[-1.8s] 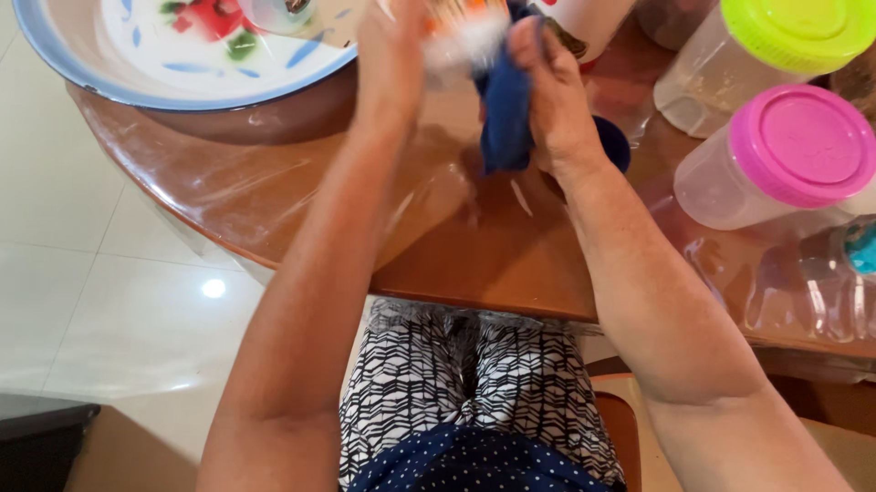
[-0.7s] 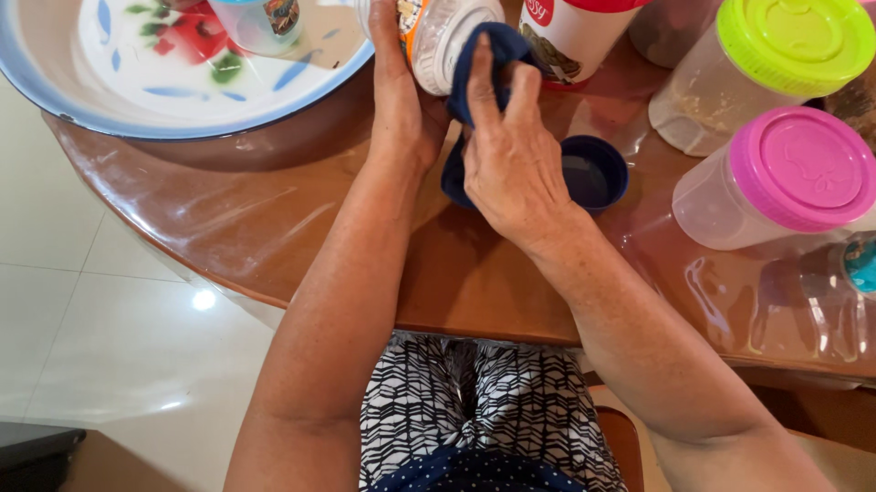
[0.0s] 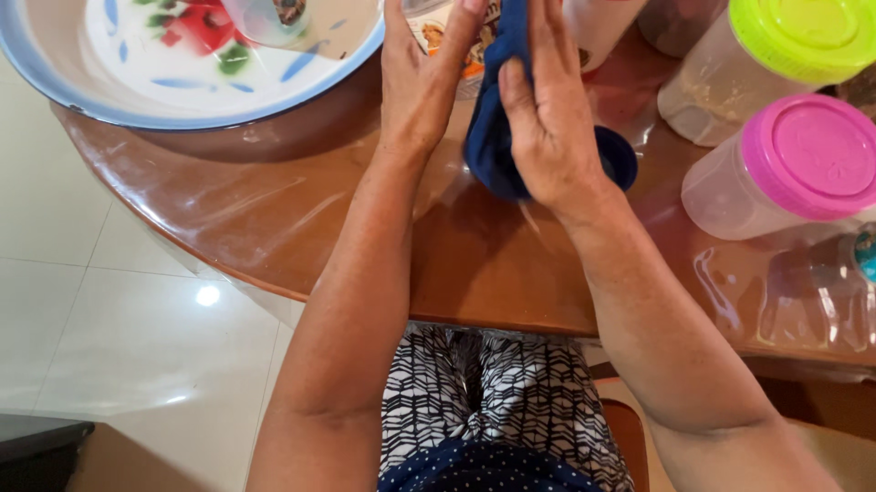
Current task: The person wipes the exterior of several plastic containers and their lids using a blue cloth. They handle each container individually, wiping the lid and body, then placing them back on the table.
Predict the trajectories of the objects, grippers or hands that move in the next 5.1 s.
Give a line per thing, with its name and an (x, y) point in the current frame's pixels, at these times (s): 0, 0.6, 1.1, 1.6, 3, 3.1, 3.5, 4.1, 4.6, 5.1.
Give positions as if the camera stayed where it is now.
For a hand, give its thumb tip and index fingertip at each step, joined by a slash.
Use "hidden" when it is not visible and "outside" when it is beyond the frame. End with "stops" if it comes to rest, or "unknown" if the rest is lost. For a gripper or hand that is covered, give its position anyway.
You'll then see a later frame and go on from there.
clear Fulltime peanut butter jar: (454, 44) (499, 70) (470, 49) (498, 77) (445, 48) (460, 55) (444, 41) (393, 28) (476, 63) (496, 72)
navy blue jar lid: (605, 160) (605, 160) (605, 160) (605, 160) (605, 160) (605, 160) (605, 160) (595, 169) (587, 176) (613, 47)
blue cloth: (495, 116) (545, 159) (506, 142) (535, 166) (483, 132) (499, 148) (503, 132) (520, 105) (403, 132) (403, 132)
left hand: (472, 7)/outside (497, 59)/outside (507, 55)/outside (503, 92)/outside (482, 31)/(456, 7) (477, 38)/(468, 13) (452, 35)/outside (416, 7)/outside (487, 76)/(464, 8) (518, 95)/(492, 21)
right hand: (511, 70)/(538, 2) (593, 24)/(562, 3) (542, 68)/(556, 11) (599, 34)/(585, 7) (503, 70)/(532, 12) (530, 59)/(519, 43) (550, 36)/(495, 40) (565, 33)/(540, 23) (531, 187)/(539, 114) (589, 45)/(619, 3)

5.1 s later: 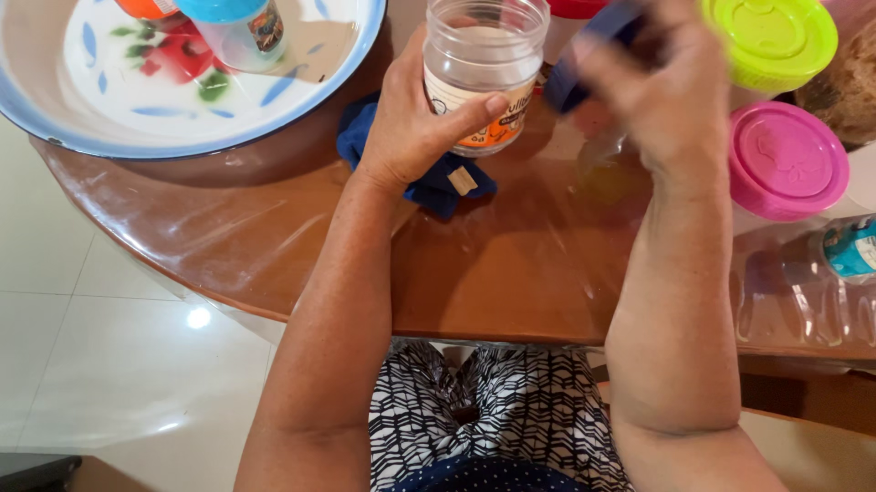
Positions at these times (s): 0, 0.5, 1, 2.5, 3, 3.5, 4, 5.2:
clear Fulltime peanut butter jar: (482, 79) (510, 119) (520, 130) (526, 129) (527, 131) (542, 142) (557, 149) (553, 123)
navy blue jar lid: (595, 55) (538, 40) (544, 54) (546, 64) (549, 68) (562, 76) (575, 97) (572, 84)
jar with red and orange label: (148, 5) (148, 5) (148, 5) (148, 5) (148, 5) (148, 5) (148, 5) outside
left hand: (504, 103)/(477, 28) (516, 125)/(519, 78) (511, 117)/(530, 93) (539, 146)/(529, 67) (548, 155)/(533, 71) (560, 168)/(540, 81) (570, 184)/(535, 82) outside
right hand: (575, 50)/(604, 7) (579, 68)/(582, 33) (578, 87)/(566, 38) (656, 81)/outside (599, 118)/outside (575, 121)/outside (564, 138)/(613, 35) (351, 140)/(345, 62)

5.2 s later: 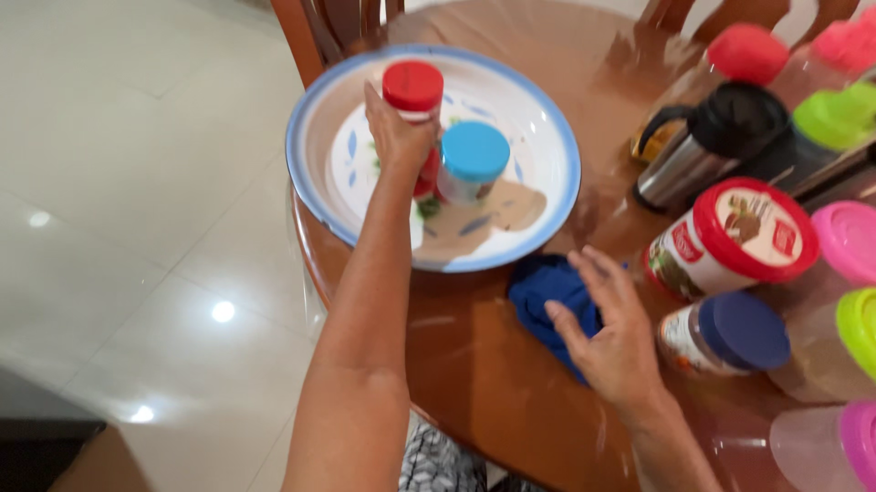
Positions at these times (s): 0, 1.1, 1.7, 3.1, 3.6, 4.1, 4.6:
blue cloth: (554, 303) (567, 324) (795, 385) (684, 483) outside outside (685, 487)
jar with red and orange label: (415, 126) (507, 211) (609, 275) (624, 431) (629, 448) (623, 437) (625, 442)
red jar lid: (412, 85) (492, 162) (643, 238) (702, 467) outside stops
left hand: (438, 116)/(362, 80) (467, 199)/(492, 168) (608, 252)/(600, 227) (655, 490)/(657, 383) outside/(673, 403) (645, 490)/(672, 396) outside/(666, 396)
right hand: (553, 308)/(573, 257) (548, 323)/(556, 299) outside (710, 478)/(706, 407) (712, 482)/(708, 412) (716, 488)/(717, 412) (712, 444)/(684, 393)

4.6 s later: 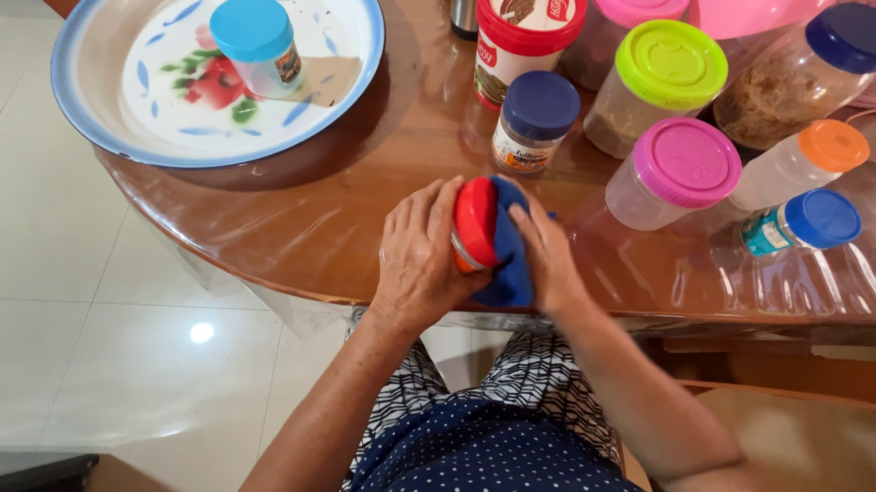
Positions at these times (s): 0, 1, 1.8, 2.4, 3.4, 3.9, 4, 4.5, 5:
clear Fulltime peanut butter jar: (528, 139) (528, 139) (528, 139) (548, 24) outside stops
navy blue jar lid: (541, 104) (541, 104) (541, 104) outside outside stops
blue cloth: (509, 249) (499, 218) stops
jar with red and orange label: (454, 235) (411, 214) (413, 212) (431, 135) (467, 131) stops
red jar lid: (476, 223) (416, 173) (411, 167) (418, 92) (460, 91) stops
clear container with lime green lid: (654, 87) (654, 87) (654, 87) (654, 87) (650, 81) (687, 7) outside outside outside
left hand: (483, 270)/(456, 177) (453, 218)/(386, 147) (447, 206)/(390, 150) (463, 123)/(376, 74) (499, 133)/(413, 68) (500, 126)/(418, 67) (500, 126)/(419, 66) (499, 129)/(421, 65) (492, 125)/(417, 66)
right hand: (514, 204)/(497, 176) (512, 41)/outside (517, 86)/(552, 34) (540, 36)/outside (625, 120)/(675, 35) (704, 21)/outside outside outside (706, 128)/(771, 42)

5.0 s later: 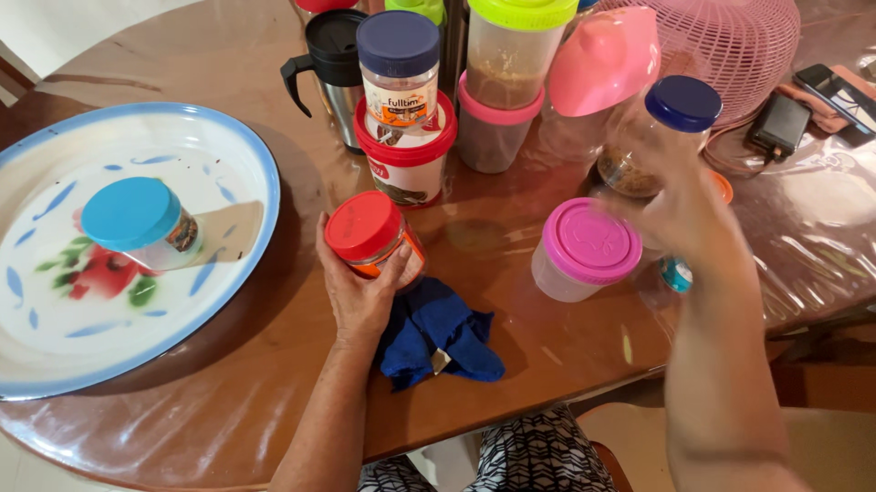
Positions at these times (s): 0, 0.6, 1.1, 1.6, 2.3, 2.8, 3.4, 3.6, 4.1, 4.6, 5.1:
blue cloth: (438, 335) (438, 335) (438, 335) (416, 336) (380, 275) (327, 288) (426, 305) (421, 270) (408, 310) (416, 312) (423, 262)
jar with red and orange label: (383, 254) (378, 255) (374, 256) (358, 255) (345, 265) (311, 269) (359, 264) (352, 228) (326, 223) (351, 234) (354, 233)
red jar lid: (363, 225) (352, 230) (347, 229) (333, 219) (323, 235) (285, 239) (323, 230) (326, 190) (286, 197) (304, 206) (332, 201)
clear container with magenta lid: (584, 250) (570, 182) (556, 186) (546, 184) stops
left hand: (407, 249)/(321, 214) (400, 250)/(311, 221) (393, 249)/(309, 222) (370, 243)/(296, 211) (344, 249)/(304, 226) (307, 245)/(267, 238) (355, 269)/(271, 213) (330, 236)/(263, 197) (307, 206)/(278, 196) (312, 228)/(305, 209) (358, 215)/(328, 202)
right hand: (593, 211)/(616, 133) (555, 214)/(590, 149) (544, 220)/(576, 145) (443, 366)/(409, 333) (374, 248)/(371, 208) (342, 313)/(337, 282) (410, 219)/(386, 225) (411, 208)/(397, 215) (400, 254)/(380, 254) (399, 261)/(382, 248) (401, 241)/(403, 229)

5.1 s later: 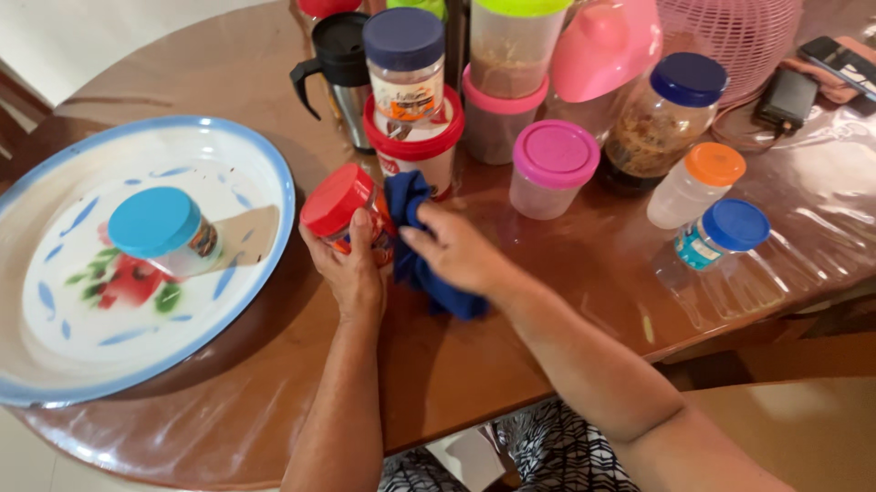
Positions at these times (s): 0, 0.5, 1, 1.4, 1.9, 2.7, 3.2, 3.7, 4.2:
blue cloth: (427, 253) (438, 239) (424, 237) (400, 315) (359, 297) stops
jar with red and orange label: (359, 230) (392, 237) (382, 238) (336, 239) (418, 240) (440, 277) (436, 270) (427, 249) (423, 257)
red jar lid: (337, 200) (373, 196) (369, 196) (290, 194) (434, 211) (440, 221) (439, 221) (432, 203) (429, 195)
left hand: (362, 211)/(332, 201) (360, 218)/(334, 192) (384, 224)/(368, 206) (272, 259)/(301, 202) (449, 263)/(398, 189) (398, 228)/(443, 219) (414, 244)/(442, 228) (454, 254)/(391, 200) (373, 216)/(443, 222)
right hand: (406, 235)/(407, 224) (425, 194)/(408, 178) (423, 197)/(407, 184) (388, 247)/(365, 237) (431, 199)/(417, 171) (461, 227)/(423, 199) (488, 239)/(439, 147) (418, 227)/(423, 175) (463, 215)/(422, 153)

